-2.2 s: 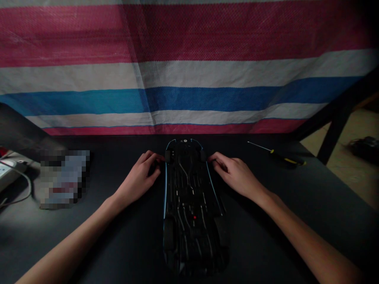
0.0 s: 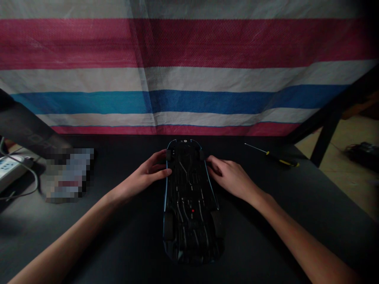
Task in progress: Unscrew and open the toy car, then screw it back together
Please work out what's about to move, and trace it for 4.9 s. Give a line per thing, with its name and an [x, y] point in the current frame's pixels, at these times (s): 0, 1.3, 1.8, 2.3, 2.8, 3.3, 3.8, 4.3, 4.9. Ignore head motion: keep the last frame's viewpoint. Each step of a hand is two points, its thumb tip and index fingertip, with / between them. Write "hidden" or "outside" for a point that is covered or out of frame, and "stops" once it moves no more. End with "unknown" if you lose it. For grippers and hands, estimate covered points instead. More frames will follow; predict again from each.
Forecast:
black-handled screwdriver: hidden [219, 172] [229, 162] [233, 162] [217, 162] [211, 157] [219, 161] [213, 159] [219, 160]
right hand: [209, 169]/[205, 167] [216, 156]/[216, 154] [231, 154]/[232, 157] [226, 159]/[230, 161] [214, 170]/[202, 163] [207, 151]/[205, 151] [211, 161]/[211, 159] [209, 160]/[200, 151] [215, 161]/[209, 159]

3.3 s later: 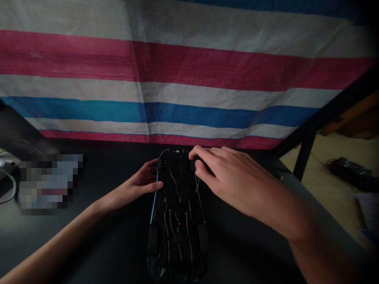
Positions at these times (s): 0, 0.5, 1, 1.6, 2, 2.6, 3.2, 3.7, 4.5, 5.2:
black-handled screwdriver: [199, 170] [206, 174] [201, 172] [206, 174] [205, 173] [203, 180] [208, 183] [206, 177] [209, 178] [210, 181]
right hand: [195, 165]/[194, 164] [199, 175]/[199, 172] [197, 173]/[189, 164] [203, 175]/[197, 172] [200, 175]/[200, 179] [195, 183]/[195, 182] [201, 183]/[194, 178] [200, 180]/[203, 182] [206, 186]/[200, 179] [207, 186]/[202, 181]

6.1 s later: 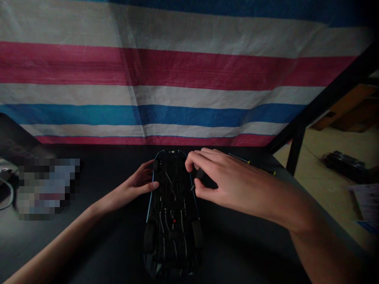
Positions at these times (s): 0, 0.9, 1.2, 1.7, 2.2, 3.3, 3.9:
left hand: [158, 183]/[159, 161] [158, 183]/[159, 161] [158, 184]/[159, 161] [158, 183]/[158, 161] [158, 183]/[158, 161] [194, 198]/[191, 189] [192, 198]/[191, 189]

